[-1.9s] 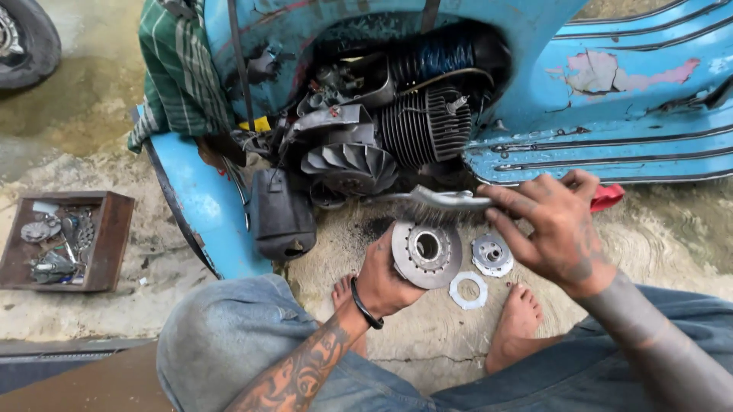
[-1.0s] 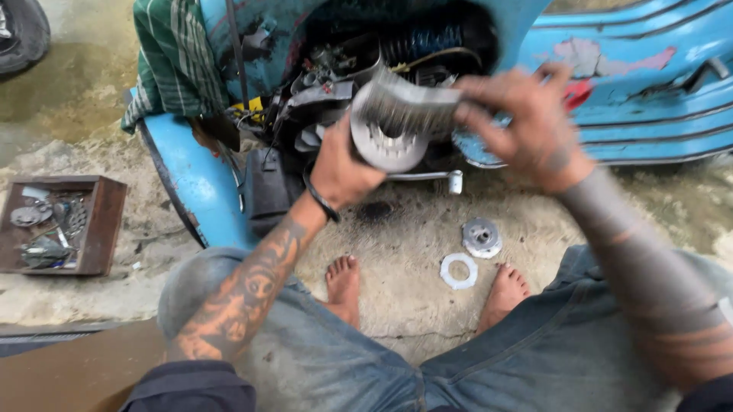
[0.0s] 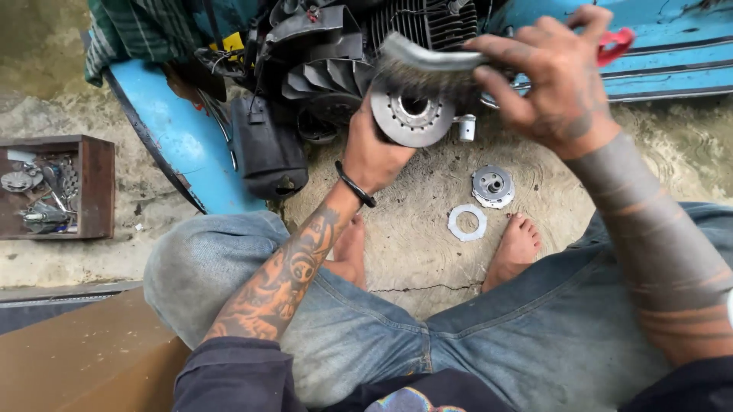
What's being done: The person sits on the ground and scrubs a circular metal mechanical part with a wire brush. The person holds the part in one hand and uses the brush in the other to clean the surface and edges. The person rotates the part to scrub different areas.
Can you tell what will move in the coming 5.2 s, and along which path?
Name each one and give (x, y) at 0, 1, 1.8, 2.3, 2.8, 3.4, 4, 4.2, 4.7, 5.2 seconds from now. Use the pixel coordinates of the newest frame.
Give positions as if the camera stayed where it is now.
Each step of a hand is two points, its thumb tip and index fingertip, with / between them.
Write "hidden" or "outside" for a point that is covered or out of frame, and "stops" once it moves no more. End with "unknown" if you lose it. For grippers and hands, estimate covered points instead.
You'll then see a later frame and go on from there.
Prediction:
round metal clutch gear plate: (413, 106) (405, 135) (424, 130) (415, 126) (428, 131) (421, 129) (420, 126) (431, 132) stops
wire brush with red handle: (495, 58) (490, 108) (518, 76) (477, 119) (523, 77) (489, 102) (471, 131) (521, 75) (470, 132) (508, 92)
left hand: (434, 130)/(413, 93) (424, 164)/(399, 114) (443, 158)/(422, 123) (437, 147)/(415, 118) (440, 159)/(415, 123) (438, 154)/(417, 121) (440, 145)/(418, 117) (443, 161)/(420, 127) (439, 168)/(425, 126) (448, 158)/(418, 110)
right hand: (471, 78)/(464, 51) (469, 126)/(465, 98) (489, 101)/(491, 81) (467, 123)/(466, 105) (492, 98)/(494, 79) (471, 115)/(469, 98) (462, 136)/(460, 118) (489, 101)/(493, 80) (461, 137)/(456, 122) (488, 111)/(485, 83)

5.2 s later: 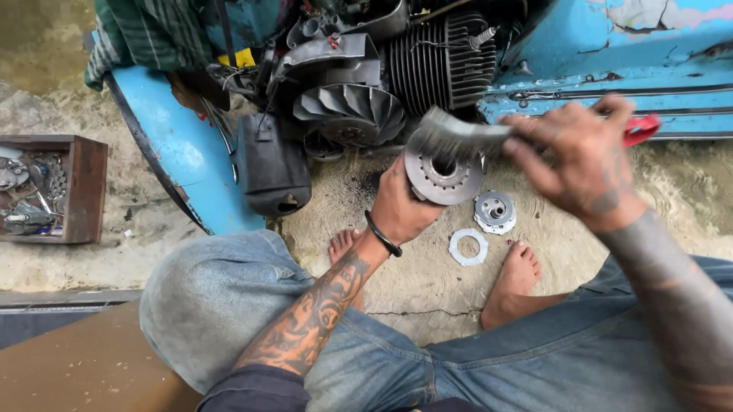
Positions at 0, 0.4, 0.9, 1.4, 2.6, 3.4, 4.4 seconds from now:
round metal clutch gear plate: (443, 167) (446, 168) (435, 162) (441, 162) (462, 223) (400, 224) (387, 363)
wire brush with red handle: (527, 134) (542, 127) (510, 167) (530, 147) (570, 217) (527, 240) (512, 323)
left hand: (461, 194)/(432, 142) (463, 196)/(437, 147) (457, 194)/(428, 140) (462, 202)/(432, 138) (477, 257)/(458, 200) (429, 258)/(389, 195) (402, 389)/(374, 328)
right hand: (505, 151)/(502, 122) (512, 148)/(511, 117) (495, 179)/(485, 151) (508, 167)/(506, 134) (538, 223)/(536, 189) (497, 245)/(495, 211) (474, 341)/(463, 303)

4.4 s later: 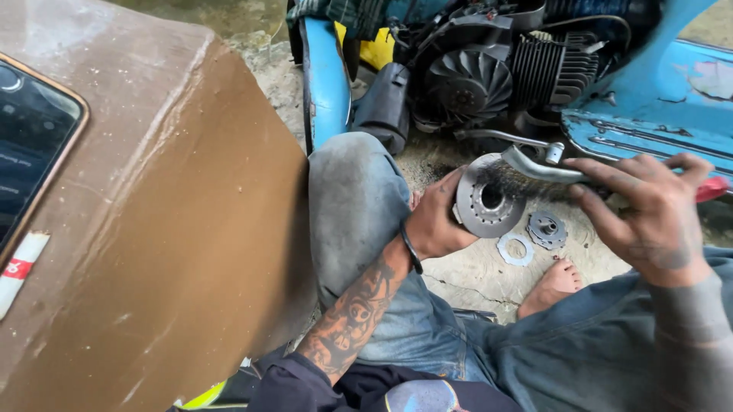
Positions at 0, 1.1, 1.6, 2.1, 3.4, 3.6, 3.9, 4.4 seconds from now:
round metal clutch gear plate: (490, 197) (521, 126) (532, 103) (535, 120) (531, 116) (530, 118) (523, 124) (537, 125)
wire brush with red handle: (605, 180) (616, 117) (591, 116) (630, 115) (677, 120) (656, 124) (643, 147) (601, 179)
left hand: (495, 222)/(490, 165) (531, 152)/(523, 99) (540, 131)/(534, 84) (541, 139)/(535, 101) (535, 140)/(534, 90) (533, 146)/(534, 93) (524, 147)/(530, 96) (526, 125)/(548, 106)
right hand: (565, 198)/(564, 166) (590, 130)/(588, 105) (583, 123)/(582, 102) (599, 129)/(604, 112) (631, 125)/(635, 105) (624, 127)/(625, 109) (609, 154)/(609, 136) (590, 165)/(567, 170)

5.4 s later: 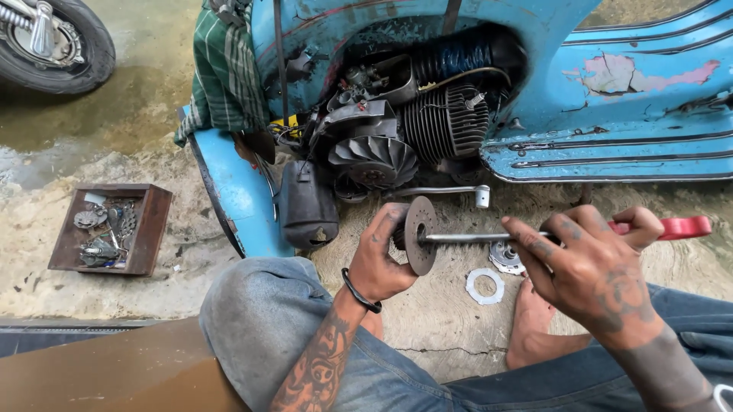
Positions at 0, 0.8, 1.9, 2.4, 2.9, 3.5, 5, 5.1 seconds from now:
round metal clutch gear plate: (418, 235) (429, 239) (441, 262) (426, 241) (426, 233) (417, 238) (413, 214) (415, 215)
wire brush with red handle: (555, 236) (529, 256) (574, 241) (546, 264) (554, 230) (579, 220) (564, 235) (559, 235)
left hand: (430, 252)/(419, 208) (421, 247)/(433, 216) (447, 290)/(452, 242) (440, 270)/(429, 218) (434, 254)/(415, 206) (437, 264)/(388, 188) (412, 231)/(405, 202) (414, 233)/(403, 202)
right hand: (521, 236)/(508, 221) (506, 259)/(495, 241) (540, 234)/(519, 236) (531, 274)/(520, 247) (535, 242)/(530, 218) (553, 230)/(552, 203) (534, 231)/(528, 212) (531, 233)/(526, 212)

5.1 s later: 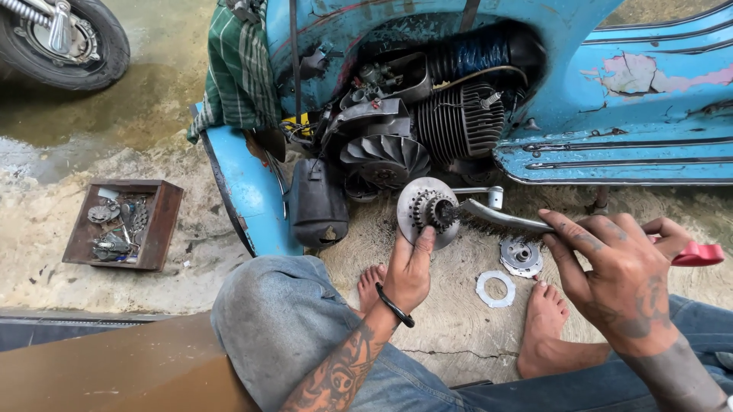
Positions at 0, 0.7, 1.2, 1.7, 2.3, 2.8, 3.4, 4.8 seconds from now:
round metal clutch gear plate: (428, 212) (424, 211) (420, 213) (416, 213) (417, 211) (422, 212) (431, 214) (445, 238)
wire brush with red handle: (578, 233) (572, 241) (565, 244) (559, 235) (557, 237) (536, 261) (507, 283) (561, 228)
left hand: (428, 230)/(416, 198) (427, 231)/(415, 205) (423, 233)/(408, 208) (421, 232)/(413, 212) (419, 230)/(406, 206) (426, 235)/(405, 204) (419, 237)/(420, 230) (452, 251)/(439, 212)
right hand: (549, 232)/(544, 210) (544, 235)/(538, 214) (536, 237)/(525, 216) (532, 232)/(520, 212) (529, 236)/(519, 215) (518, 262)/(510, 240) (516, 280)/(506, 288) (535, 225)/(525, 202)

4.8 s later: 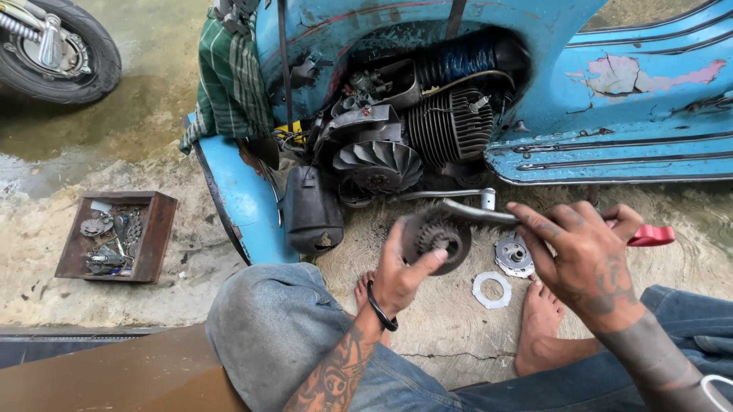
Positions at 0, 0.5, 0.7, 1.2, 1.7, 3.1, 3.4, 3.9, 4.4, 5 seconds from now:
round metal clutch gear plate: (435, 240) (427, 238) (417, 227) (411, 216) (417, 221) stops
wire brush with red handle: (547, 227) (575, 220) (579, 216) (565, 230) (570, 235) (569, 242) stops
left hand: (442, 253)/(429, 215) (434, 253)/(421, 218) (420, 243)/(409, 206) (415, 234)/(391, 208) (428, 243)/(396, 219) (421, 243)/(392, 219) (423, 244)/(394, 221) stops
right hand: (522, 225)/(512, 202) (541, 221)/(537, 203) (548, 222)/(543, 196) (533, 235)/(530, 204) (533, 230)/(526, 206) (531, 239)/(529, 217) stops

